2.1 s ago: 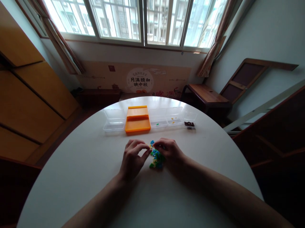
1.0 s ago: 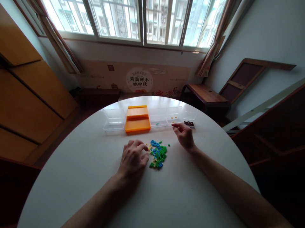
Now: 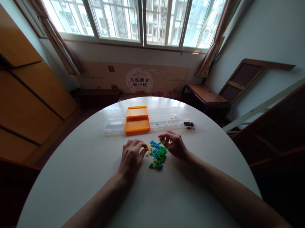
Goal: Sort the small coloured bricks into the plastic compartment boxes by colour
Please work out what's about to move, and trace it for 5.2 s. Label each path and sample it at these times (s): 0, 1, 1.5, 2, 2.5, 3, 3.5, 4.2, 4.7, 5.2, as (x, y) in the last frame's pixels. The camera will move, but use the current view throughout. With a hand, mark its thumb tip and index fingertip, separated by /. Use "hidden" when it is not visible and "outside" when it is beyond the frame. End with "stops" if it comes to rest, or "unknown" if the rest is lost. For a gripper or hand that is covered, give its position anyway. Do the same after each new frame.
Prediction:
small yellow brick: (148, 148) (176, 118) hidden hidden hidden hidden hidden hidden hidden hidden
small yellow brick: hidden hidden hidden (148, 149) (152, 147) (165, 129) (177, 119) hidden hidden hidden
small yellow brick: hidden hidden hidden hidden hidden hidden hidden (146, 147) (152, 145) (172, 120)
left hand: (146, 148)/(147, 149) (149, 148)/(150, 149) (144, 151)/(149, 148) (147, 151)/(149, 152) (152, 147)/(151, 148) (149, 145)/(149, 149) (144, 146)/(146, 145) (145, 146)/(146, 147) (152, 145)/(153, 146) (151, 145)/(153, 146)
right hand: (161, 140)/(158, 139) (177, 118)/(176, 118) (178, 124)/(176, 124) (174, 128)/(172, 128) (154, 150)/(153, 150) (166, 129)/(165, 130) (179, 121)/(177, 119) (166, 133)/(164, 133) (152, 147)/(154, 148) (172, 121)/(172, 122)

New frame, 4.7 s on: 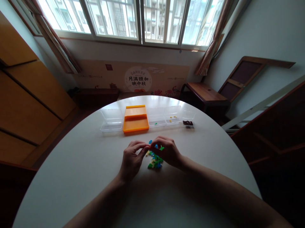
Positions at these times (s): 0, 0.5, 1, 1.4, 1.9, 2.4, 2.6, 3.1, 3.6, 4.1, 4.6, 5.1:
small yellow brick: (149, 147) (171, 120) hidden hidden hidden hidden hidden hidden hidden hidden hidden hidden
small yellow brick: hidden hidden hidden (149, 152) (148, 149) (148, 151) (148, 152) (174, 116) hidden hidden hidden hidden
left hand: (149, 147)/(150, 147) (148, 147)/(150, 148) (142, 152)/(148, 149) (146, 154)/(149, 154) (146, 149)/(147, 151) (147, 151)/(146, 153) (149, 152)/(145, 153) (146, 149)/(145, 151) (144, 150)/(149, 146) (144, 149)/(146, 150) (147, 149)/(148, 150) (149, 149)/(147, 151)
right hand: (149, 149)/(152, 149) (170, 121)/(170, 122) (179, 122)/(177, 121) (176, 124)/(174, 124) (156, 143)/(154, 143) (150, 152)/(148, 153) (150, 152)/(149, 153) (175, 117)/(174, 116) (173, 124)/(170, 124) (169, 128)/(166, 128) (150, 150)/(147, 151) (149, 151)/(148, 151)

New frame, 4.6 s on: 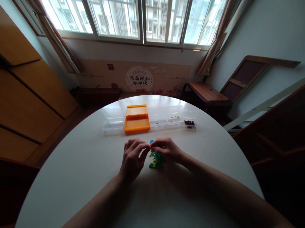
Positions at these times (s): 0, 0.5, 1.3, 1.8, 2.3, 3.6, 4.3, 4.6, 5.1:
small yellow brick: hidden hidden hidden (149, 149) (149, 147) (175, 117) hidden hidden hidden
right hand: (152, 149)/(149, 150) (151, 151)/(149, 150) (187, 116)/(185, 114) (178, 123)/(175, 121) (154, 146)/(150, 147) (176, 117)/(175, 116) (163, 134)/(161, 134) (162, 137)/(159, 138) (159, 144)/(155, 145)

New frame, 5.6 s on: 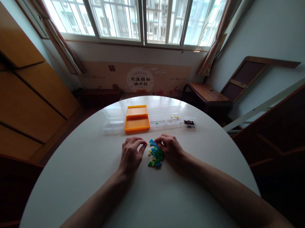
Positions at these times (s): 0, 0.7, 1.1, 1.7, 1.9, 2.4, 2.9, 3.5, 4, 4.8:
small pale yellow brick: (147, 144) (147, 140) (140, 122) (142, 121) stops
small pale yellow brick: hidden hidden hidden hidden hidden hidden (153, 138) (150, 137) (135, 118) (139, 125)
left hand: (145, 144)/(146, 145) (146, 140)/(147, 141) (139, 123)/(139, 123) (137, 123)/(136, 124) (138, 130)/(138, 132) (138, 133)/(138, 135) (148, 140)/(148, 138) (150, 138)/(150, 136) (135, 121)/(133, 117) (146, 133)/(148, 132)
right hand: (158, 143)/(155, 144) (158, 142)/(155, 143) (159, 142)/(156, 142) (156, 146)/(153, 146) (152, 151)/(150, 151) (150, 154)/(150, 155) (154, 139)/(152, 141) (160, 134)/(158, 136) (159, 136)/(157, 137) (154, 139)/(152, 140)

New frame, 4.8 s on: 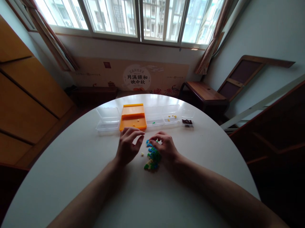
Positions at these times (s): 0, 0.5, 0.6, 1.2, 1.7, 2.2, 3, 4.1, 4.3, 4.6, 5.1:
small pale yellow brick: (150, 140) (151, 139) (151, 139) (136, 132) (123, 126) stops
small pale yellow brick: (142, 155) (142, 155) (142, 155) (142, 155) (142, 155) (140, 154) (143, 136) (123, 123) stops
left hand: (141, 135)/(143, 134) (149, 141)/(149, 142) (150, 142)/(150, 141) (125, 123)/(126, 123) (138, 147)/(141, 148) (134, 141)/(137, 142) (142, 136)/(140, 137) (137, 143)/(142, 144) (135, 143)/(140, 144) (136, 144)/(140, 146) (136, 145)/(139, 147)
right hand: (150, 142)/(148, 142) (153, 139)/(150, 140) (153, 139)/(151, 140) (154, 138)/(151, 138) (151, 142)/(149, 142) (141, 155)/(142, 157) (148, 141)/(147, 143) (149, 146)/(145, 144) (148, 149)/(145, 149) (150, 146)/(147, 146) (144, 148)/(142, 149)

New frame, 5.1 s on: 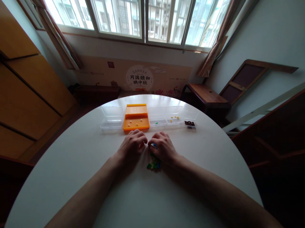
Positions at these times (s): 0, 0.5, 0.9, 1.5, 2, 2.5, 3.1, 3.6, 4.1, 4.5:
small pale yellow brick: (148, 146) (150, 144) (151, 140) (150, 139) (148, 136) (135, 118) hidden hidden hidden hidden
small pale yellow brick: hidden hidden hidden hidden hidden hidden hidden (152, 145) (153, 137) (153, 136)
left hand: (142, 143)/(145, 145) (143, 143)/(145, 146) (145, 141)/(147, 143) (150, 139)/(148, 141) (148, 136)/(147, 137) (134, 119)/(135, 120) (137, 126)/(138, 126) (144, 131)/(145, 132) (154, 139)/(151, 141) (151, 137)/(150, 138)
right hand: (150, 146)/(148, 147) (152, 146)/(150, 145) (152, 141)/(151, 142) (151, 139)/(150, 140) (154, 139)/(150, 139) (154, 140)/(151, 140) (154, 143)/(152, 144) (153, 144)/(151, 145) (155, 137)/(154, 139) (156, 137)/(153, 138)

